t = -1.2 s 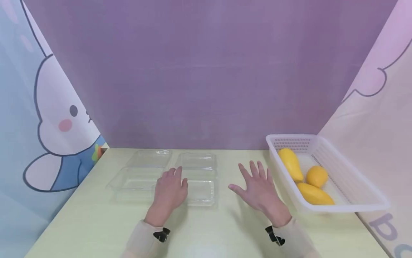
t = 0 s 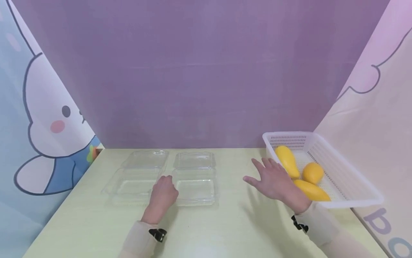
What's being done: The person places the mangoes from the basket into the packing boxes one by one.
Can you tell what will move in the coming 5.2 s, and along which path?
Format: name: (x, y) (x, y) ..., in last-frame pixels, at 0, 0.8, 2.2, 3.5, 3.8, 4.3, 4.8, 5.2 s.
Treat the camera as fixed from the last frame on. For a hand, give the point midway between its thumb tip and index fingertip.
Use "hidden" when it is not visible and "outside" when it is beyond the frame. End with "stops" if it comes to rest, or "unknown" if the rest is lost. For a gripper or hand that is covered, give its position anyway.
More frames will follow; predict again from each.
yellow mango: (313, 191) (313, 191) (313, 191) (313, 193) (312, 192) (311, 191) (310, 188) (310, 183)
clear plastic clamshell box: (194, 179) (196, 180) (205, 184) stops
left hand: (170, 186) (169, 184) (181, 190) (183, 190) stops
right hand: (248, 169) (266, 163) (293, 165) (296, 185) (297, 187) (298, 188) (299, 184) (299, 176)

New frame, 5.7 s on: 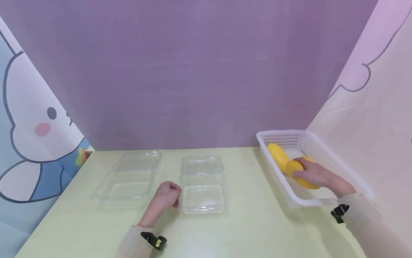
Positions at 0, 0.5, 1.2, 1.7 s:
yellow mango: (303, 175) (301, 171) (293, 168) (283, 167)
right hand: (291, 169) (291, 164) (283, 157) (273, 156)

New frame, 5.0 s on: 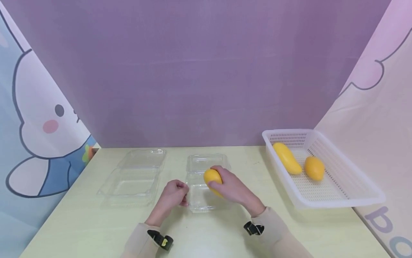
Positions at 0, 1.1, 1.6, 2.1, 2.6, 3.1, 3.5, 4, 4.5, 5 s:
yellow mango: (216, 183) (203, 193) stops
right hand: (208, 177) (197, 186) (196, 188) (199, 191) (206, 195) (221, 187) (231, 182) (247, 171) (261, 157) (275, 141)

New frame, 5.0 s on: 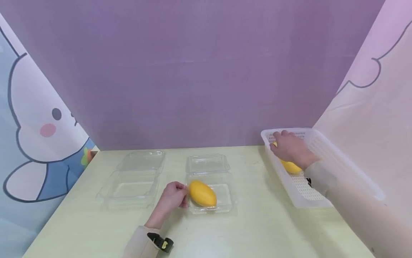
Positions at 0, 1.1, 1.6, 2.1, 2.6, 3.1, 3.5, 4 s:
yellow mango: (313, 168) (313, 168) (313, 168) (314, 171) (314, 168) (311, 163) (307, 155) hidden
right hand: (273, 141) (299, 142) (305, 155) (306, 166) (305, 164) (299, 159) (294, 150) unknown

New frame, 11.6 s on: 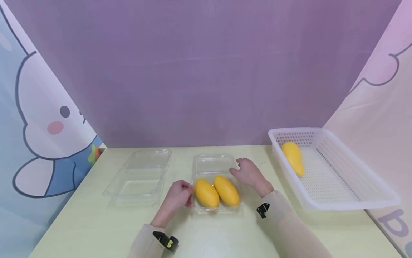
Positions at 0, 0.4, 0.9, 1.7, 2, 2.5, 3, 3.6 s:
right hand: (233, 165) (232, 167) (232, 167) (234, 159) (234, 156) (236, 151) (238, 148) (241, 145)

